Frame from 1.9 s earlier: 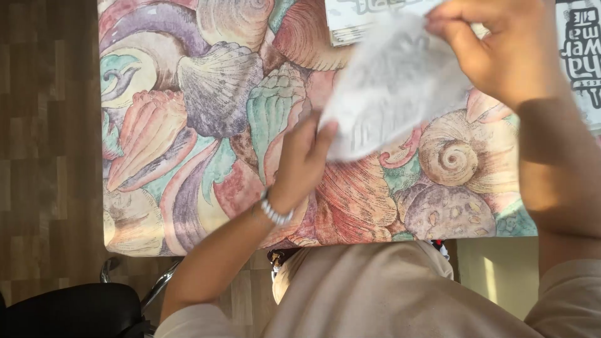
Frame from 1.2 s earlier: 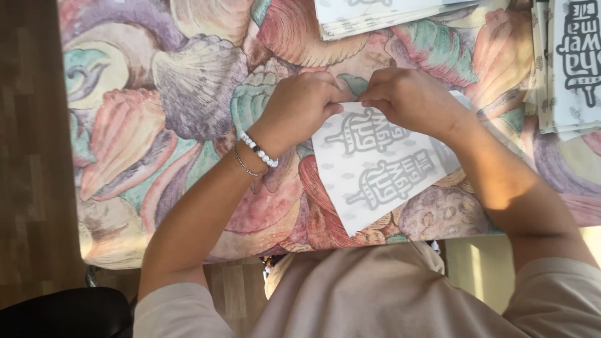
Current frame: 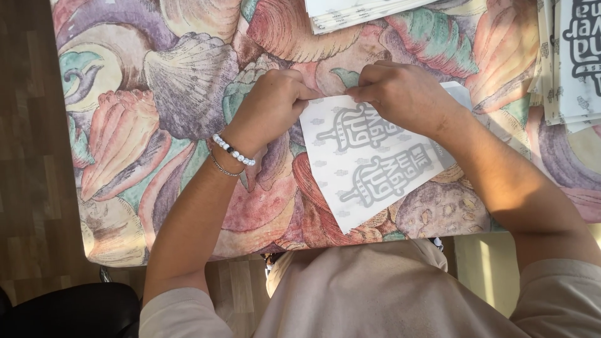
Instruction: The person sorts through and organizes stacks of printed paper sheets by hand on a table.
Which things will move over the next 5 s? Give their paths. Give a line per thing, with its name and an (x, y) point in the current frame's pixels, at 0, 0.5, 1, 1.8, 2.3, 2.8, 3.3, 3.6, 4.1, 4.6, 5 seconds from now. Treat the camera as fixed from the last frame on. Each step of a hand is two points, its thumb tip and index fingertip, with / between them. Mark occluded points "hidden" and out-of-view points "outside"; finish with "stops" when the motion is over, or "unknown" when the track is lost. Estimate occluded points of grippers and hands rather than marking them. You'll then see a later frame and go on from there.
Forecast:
printed shawarma wrapper sheet: (377, 150) (378, 150) (378, 151) (380, 152) (381, 153) (385, 155) (391, 152) (391, 151) (392, 154) stops
left hand: (311, 100)/(323, 97) (307, 100)/(320, 101) (316, 109)/(314, 108) (317, 110)/(309, 115) (304, 108)/(306, 107) (324, 131)/(334, 105) (323, 131)/(338, 100) (324, 115)/(338, 101) (329, 120)/(341, 100) (328, 125)/(358, 100) (337, 122)/(367, 97)
right hand: (365, 94)/(350, 96) (357, 97)/(358, 94) (373, 101)/(349, 98) (367, 109)/(330, 104) (365, 109)/(330, 104) (390, 104)/(388, 109) (467, 88)/(432, 84) (459, 91)/(434, 82) (451, 93)/(433, 84) (455, 99)/(421, 91) (451, 98)/(401, 95)

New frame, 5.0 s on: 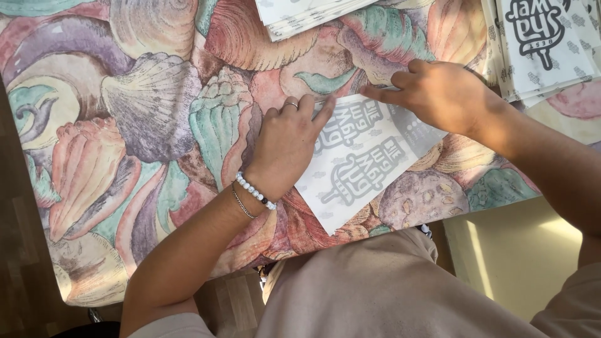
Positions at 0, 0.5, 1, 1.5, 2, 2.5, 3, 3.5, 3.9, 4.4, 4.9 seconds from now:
left hand: (307, 126)/(332, 97) (308, 128)/(325, 98) (311, 126)/(326, 99) (307, 124)/(315, 103) (300, 128)/(311, 108) (295, 125)/(305, 108) (301, 130)/(316, 110) (311, 132)/(312, 103) (311, 136)/(313, 107) (315, 147)/(315, 107) (308, 135)/(307, 109)
right hand: (413, 89)/(365, 91) (409, 91)/(391, 87) (424, 82)/(431, 83) (377, 103)/(361, 97) (395, 102)/(389, 97) (377, 104)/(373, 106) (337, 108)/(337, 109) (395, 89)/(385, 100) (367, 99)/(365, 102) (340, 115)/(338, 115) (401, 101)/(401, 103)

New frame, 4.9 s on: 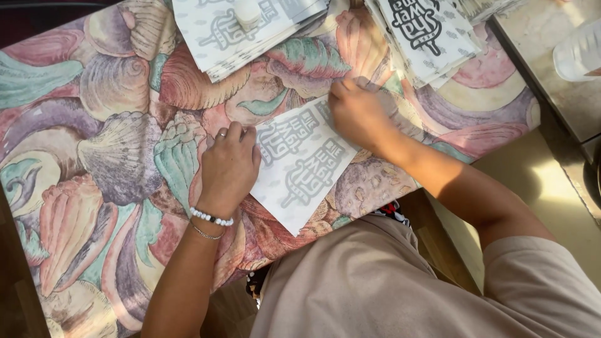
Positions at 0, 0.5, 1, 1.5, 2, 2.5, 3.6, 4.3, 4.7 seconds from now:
printed shawarma wrapper sheet: (310, 156) (303, 158) (302, 158) (305, 154) (301, 155) (302, 157) (307, 154) (308, 97) (285, 93)
left hand: (257, 153)/(252, 132) (250, 152)/(246, 135) (251, 154)/(248, 135) (255, 150)/(253, 128) (248, 152)/(248, 133) (251, 153)/(247, 134) (297, 139)/(282, 114) (270, 122)/(266, 117) (254, 129)/(259, 129)
right hand: (334, 109)/(336, 111) (300, 119)/(298, 120) (269, 135)/(267, 136) (321, 111)/(323, 114) (320, 110)/(320, 115) (276, 131)/(276, 132) (333, 107)/(336, 108) (328, 101)/(330, 80) (327, 88)/(336, 99)

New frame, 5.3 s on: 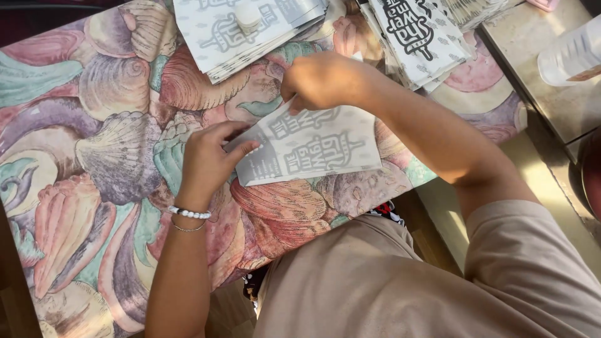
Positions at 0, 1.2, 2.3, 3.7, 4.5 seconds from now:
printed shawarma wrapper sheet: (315, 136) (308, 112) (313, 125) stops
left hand: (258, 143)/(248, 125) (241, 130)/(244, 127) (266, 170)/(270, 168) (266, 177)/(272, 172) (259, 177)/(269, 175)
right hand: (294, 113)/(295, 106) (309, 157)/(302, 154) (287, 162)/(283, 151) (299, 158)/(298, 158) (299, 162)/(295, 163)

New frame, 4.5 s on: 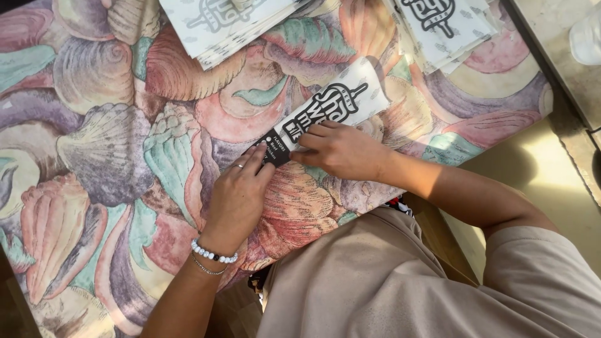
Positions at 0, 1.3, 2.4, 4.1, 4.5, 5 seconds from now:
left hand: (261, 175)/(271, 172) (262, 171)/(284, 166) (265, 170)/(284, 163) (276, 173)/(303, 147) (269, 172)/(291, 151) (252, 176)/(294, 149)
right hand: (304, 158)/(299, 159) (337, 146)/(334, 142) (347, 135)/(339, 133) (341, 130)/(340, 133) (375, 121)/(378, 124) (400, 104)/(399, 114)

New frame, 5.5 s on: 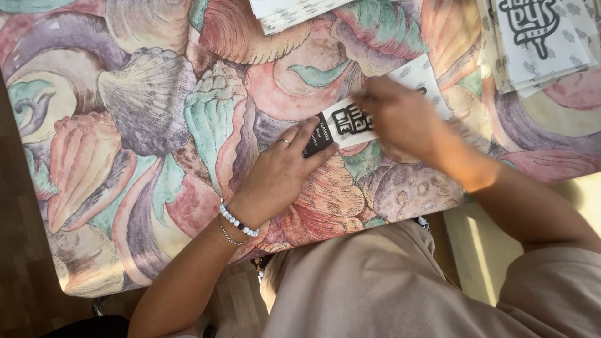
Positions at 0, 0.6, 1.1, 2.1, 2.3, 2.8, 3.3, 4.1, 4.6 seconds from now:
printed shawarma wrapper sheet: (371, 115) (380, 108) (379, 108) (377, 109) (377, 112) (376, 112) (350, 144) outside outside
left hand: (292, 162)/(338, 144) (339, 156)/(339, 130) (342, 155)/(340, 137) (367, 192)/(358, 131) (366, 184)/(357, 132) (325, 130)/(321, 108) (293, 144)/(298, 140) (308, 2)/outside (289, 12)/(285, 1)
right hand: (363, 103)/(354, 102) (460, 114)/(456, 104) (449, 118)/(448, 114) (367, 127)/(360, 103) (356, 120)/(350, 101) (384, 84)/(397, 84) (443, 109)/(443, 111) outside (299, 8)/outside

